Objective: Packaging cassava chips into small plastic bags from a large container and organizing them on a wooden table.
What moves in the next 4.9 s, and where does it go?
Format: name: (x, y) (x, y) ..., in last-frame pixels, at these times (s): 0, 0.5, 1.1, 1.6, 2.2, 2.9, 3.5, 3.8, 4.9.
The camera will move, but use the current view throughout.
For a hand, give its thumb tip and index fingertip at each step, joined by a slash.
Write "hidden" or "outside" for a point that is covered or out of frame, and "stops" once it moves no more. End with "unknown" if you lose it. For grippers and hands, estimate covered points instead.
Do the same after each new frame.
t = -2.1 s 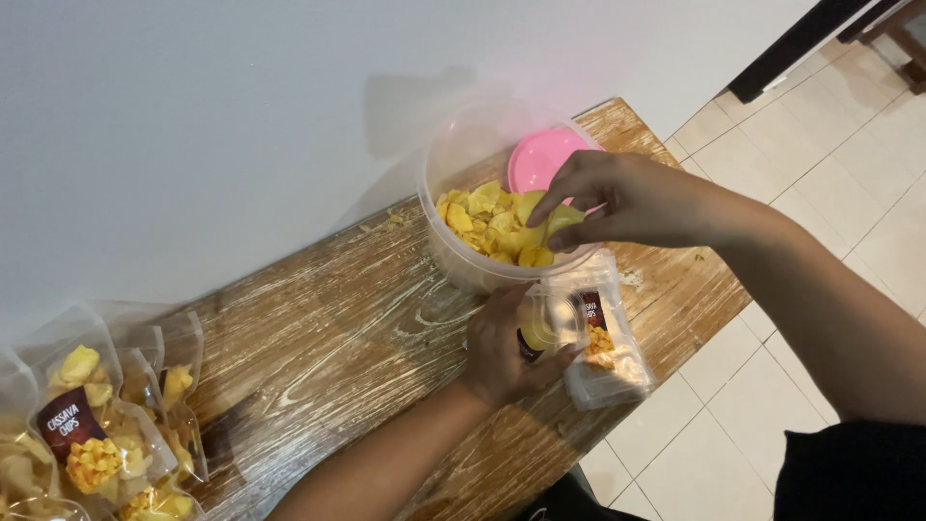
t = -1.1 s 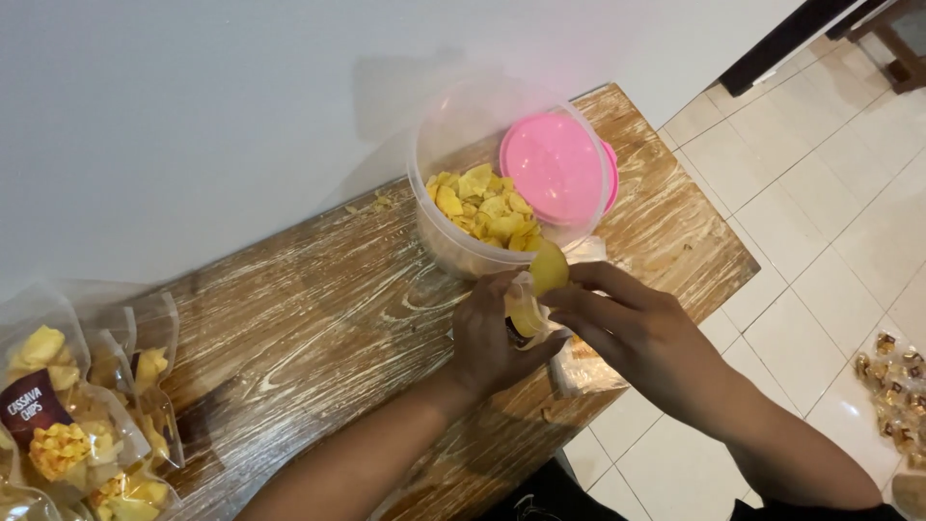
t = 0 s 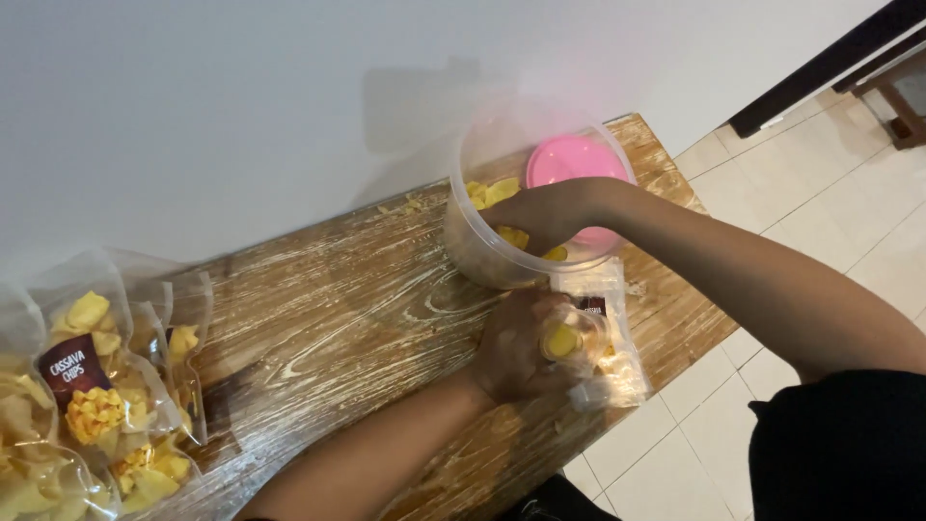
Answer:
clear cassava chips pouch: (566, 339) (561, 337) (561, 334) (569, 344) (432, 403) (356, 276) (363, 234) (372, 219) (412, 257)
handful of yellow cassava chips: (561, 340) (555, 338) (559, 328) (569, 338) (429, 397) hidden hidden hidden hidden
handful of yellow cassava chips: hidden hidden hidden hidden (355, 261) (405, 162) (403, 163) (410, 163) hidden
left hand: (595, 375)/(578, 299) (589, 374)/(553, 303) (586, 376)/(547, 304) (597, 383)/(562, 300) (467, 429)/(398, 371) (411, 278)/(311, 228) (417, 252)/(318, 183) (427, 247)/(333, 173) (340, 213)/(378, 131)
right hand: (517, 270)/(477, 241) (534, 270)/(504, 260) (550, 230)/(526, 206) (515, 261)/(481, 248) (363, 293)/(331, 273) (412, 205)/(385, 161) (423, 195)/(392, 180) (439, 163)/(435, 137) (462, 206)/(463, 204)

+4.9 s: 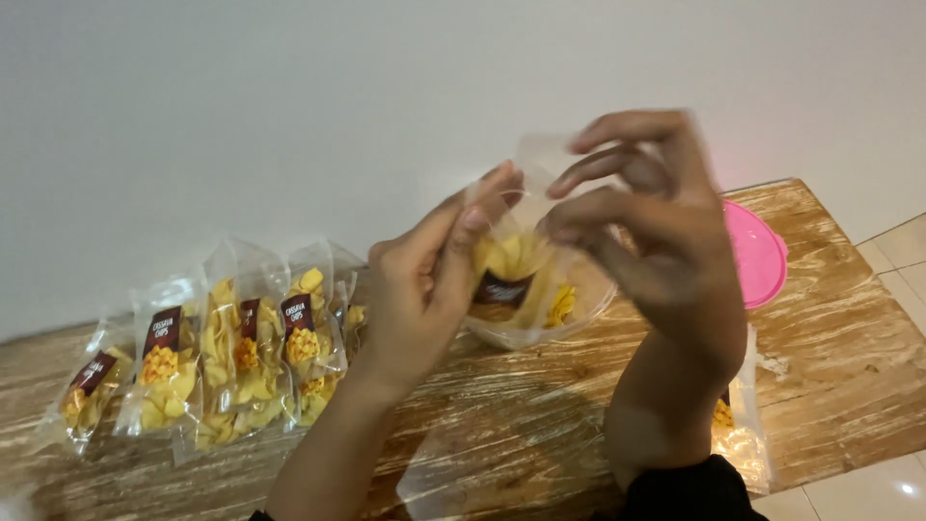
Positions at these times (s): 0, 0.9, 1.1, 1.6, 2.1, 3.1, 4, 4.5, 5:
clear cassava chips pouch: (512, 258) (498, 271) (494, 285) (468, 327) (458, 319) (466, 318) (470, 323) stops
handful of yellow cassava chips: hidden hidden hidden hidden hidden hidden (521, 175) (511, 209) (500, 247)
left hand: (472, 220)/(504, 176) (439, 255)/(486, 200) (438, 280)/(464, 162) (435, 294)/(450, 172) (456, 286)/(507, 218) (481, 279)/(512, 239) (496, 278)/(522, 252) (498, 278)/(524, 237) (459, 254)/(529, 253)
right hand: (552, 228)/(553, 227) (551, 231)/(597, 178) (532, 245)/(563, 189) (509, 276)/(516, 205) (493, 250)/(515, 252) (496, 267)/(518, 266) (530, 181)/(524, 145) (519, 216)/(500, 179) (514, 224)/(484, 215)

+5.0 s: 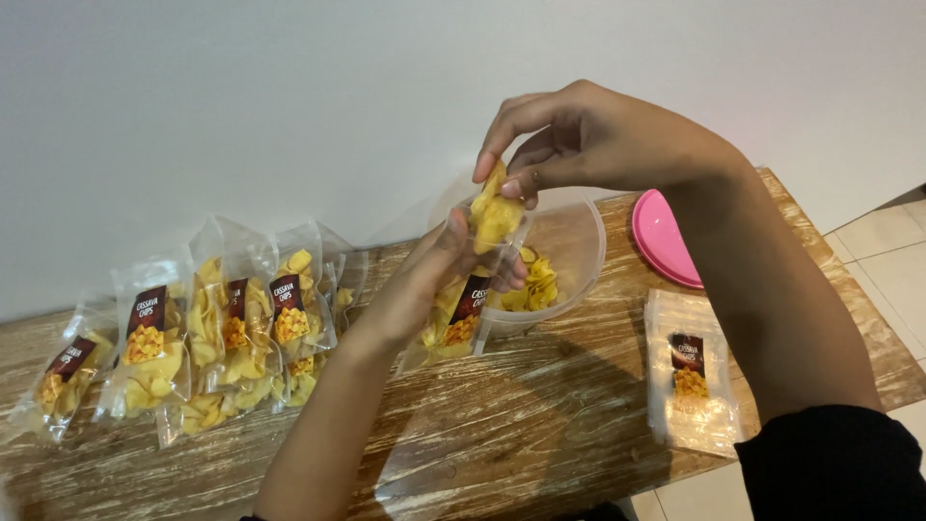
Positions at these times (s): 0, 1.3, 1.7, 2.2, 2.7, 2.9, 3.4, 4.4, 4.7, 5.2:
clear cassava chips pouch: (466, 287) (461, 289) (456, 286) (452, 286) (449, 284) (449, 284) (452, 291) (457, 291) (461, 292) (478, 338)
handful of yellow cassava chips: hidden hidden hidden (523, 234) (523, 170) (530, 153) (519, 182) (473, 179) (481, 169) (540, 150)
left hand: (456, 214)/(521, 221) (445, 227)/(526, 227) (449, 226)/(522, 224) (439, 211)/(513, 216) (443, 200)/(506, 225) (449, 196)/(509, 226) (466, 205)/(509, 272) (424, 203)/(519, 214) (427, 206)/(525, 212) (437, 372)/(528, 269)
right hand: (507, 188)/(478, 181) (541, 288)/(529, 267) (543, 278)/(529, 266) (529, 221)/(499, 223) (542, 157)/(521, 158) (543, 136)/(527, 141) (506, 176)/(504, 188) (485, 168)/(491, 167) (485, 162)/(486, 150) (547, 140)/(552, 137)

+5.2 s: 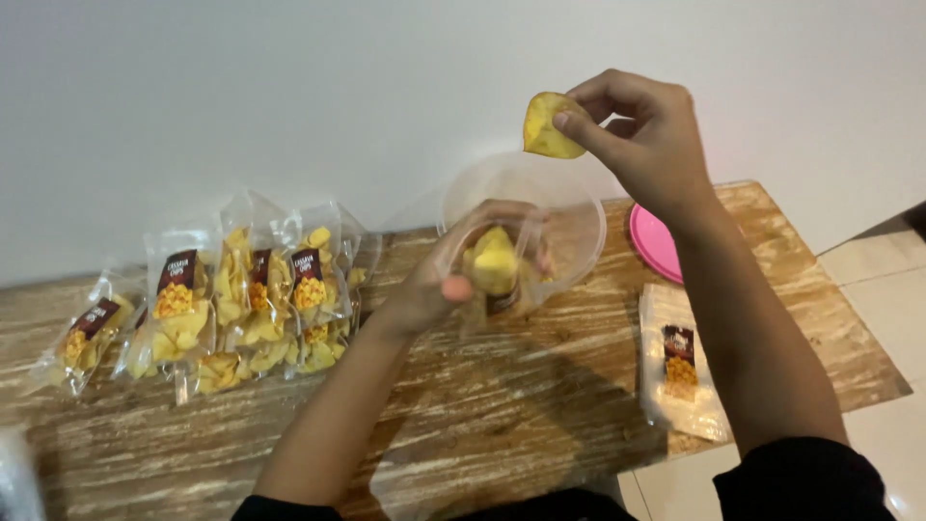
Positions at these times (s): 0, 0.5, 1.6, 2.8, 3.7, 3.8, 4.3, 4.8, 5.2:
clear cassava chips pouch: (496, 272) (460, 366) (454, 382) (454, 382) (455, 351) (448, 353) (442, 382) (454, 380) (456, 387)
handful of yellow cassava chips: (553, 126) (540, 242) (455, 397) hidden hidden hidden hidden hidden hidden
left hand: (463, 290)/(540, 220) (448, 385)/(489, 326) (406, 377)/(491, 321) (419, 363)/(493, 321) (434, 318)/(427, 289) (428, 306)/(425, 292) (418, 328)/(426, 335) (447, 335)/(446, 327) (452, 336)/(457, 335)
right hand: (560, 117)/(564, 115) (547, 240)/(567, 208) (471, 379)/(462, 381) (469, 374)/(462, 364) (457, 337)/(448, 325) (450, 331)/(439, 310) (458, 341)/(458, 312) (470, 335)/(470, 336) (461, 346)/(462, 341)

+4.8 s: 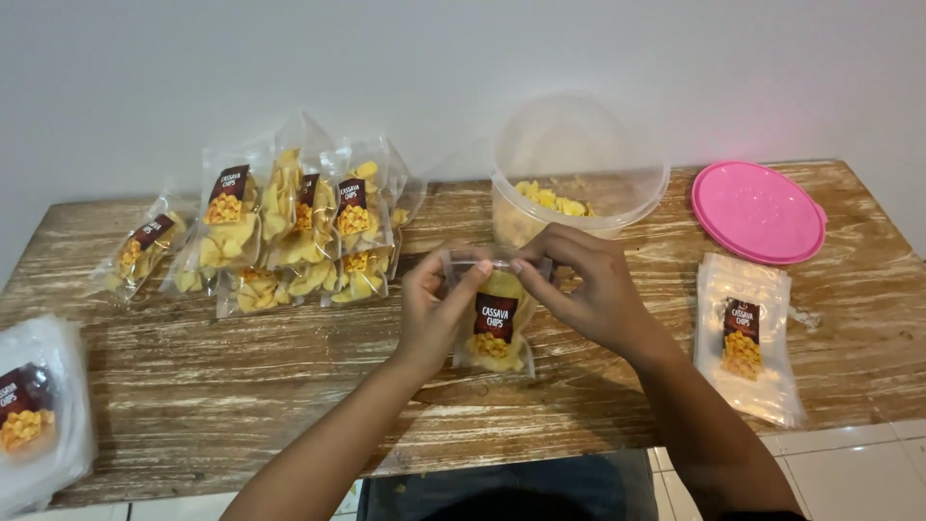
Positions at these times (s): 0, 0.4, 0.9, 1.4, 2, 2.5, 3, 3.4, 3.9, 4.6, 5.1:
clear cassava chips pouch: (493, 314) (495, 322) (486, 321) (477, 320) (122, 205) (171, 213) hidden hidden hidden hidden (180, 223)
clear cassava chips pouch: (744, 339) (744, 339) (744, 339) (744, 339) (744, 339) (744, 339) (744, 339) (751, 330) (745, 322) (773, 334) (519, 297)
left hand: (490, 266)/(489, 262) (495, 270)/(500, 270) (478, 262)/(487, 266) (468, 265)/(478, 269) (67, 221)/(59, 224) (158, 238)/(145, 243) unknown
right hand: (516, 265)/(516, 266) (505, 276)/(507, 272) (513, 269)/(514, 280) (494, 266)/(493, 273) (162, 150)/(155, 133) (198, 182)/(174, 156) (527, 319)/(524, 285) (778, 319)/(802, 288) (751, 309)/(810, 274) (804, 331)/(817, 332) (540, 331)/(533, 292)

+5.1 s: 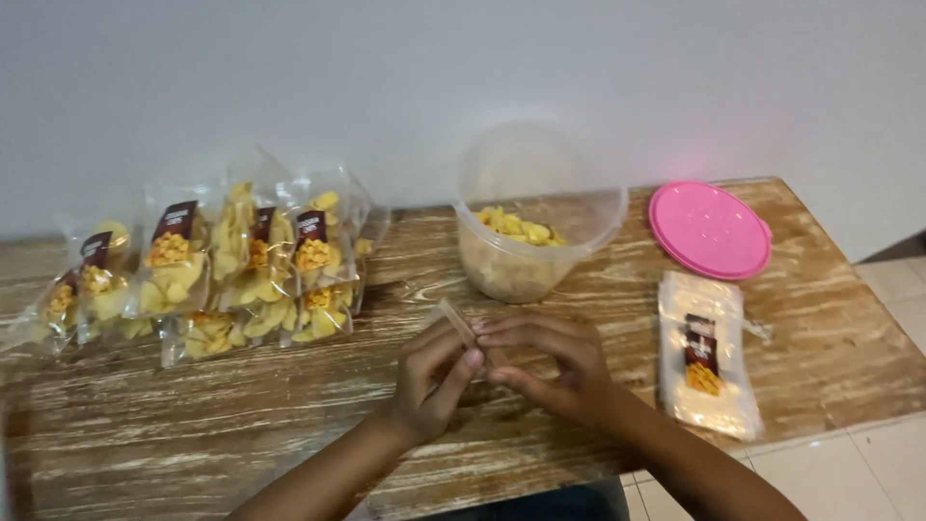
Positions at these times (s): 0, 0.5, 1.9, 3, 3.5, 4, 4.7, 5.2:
clear cassava chips pouch: (472, 340) (445, 319) (478, 349) (438, 327) (446, 321) (447, 322) (434, 328) (434, 325)
handful of yellow cassava chips: hidden hidden hidden hidden hidden (520, 229) (508, 219) (454, 290)
left hand: (474, 347)/(484, 361) (462, 336)/(476, 347) (499, 368)/(472, 309) (477, 341)/(435, 300) (483, 341)/(441, 294) (484, 339)/(443, 292) (473, 335)/(426, 295) (471, 326)/(421, 303)
right hand: (492, 380)/(484, 339) (475, 349)/(469, 327) (466, 356)/(472, 341) (515, 274)/(506, 244) (501, 270)/(502, 252) (512, 258)/(491, 209) (501, 232)/(515, 225) (439, 301)/(450, 266)

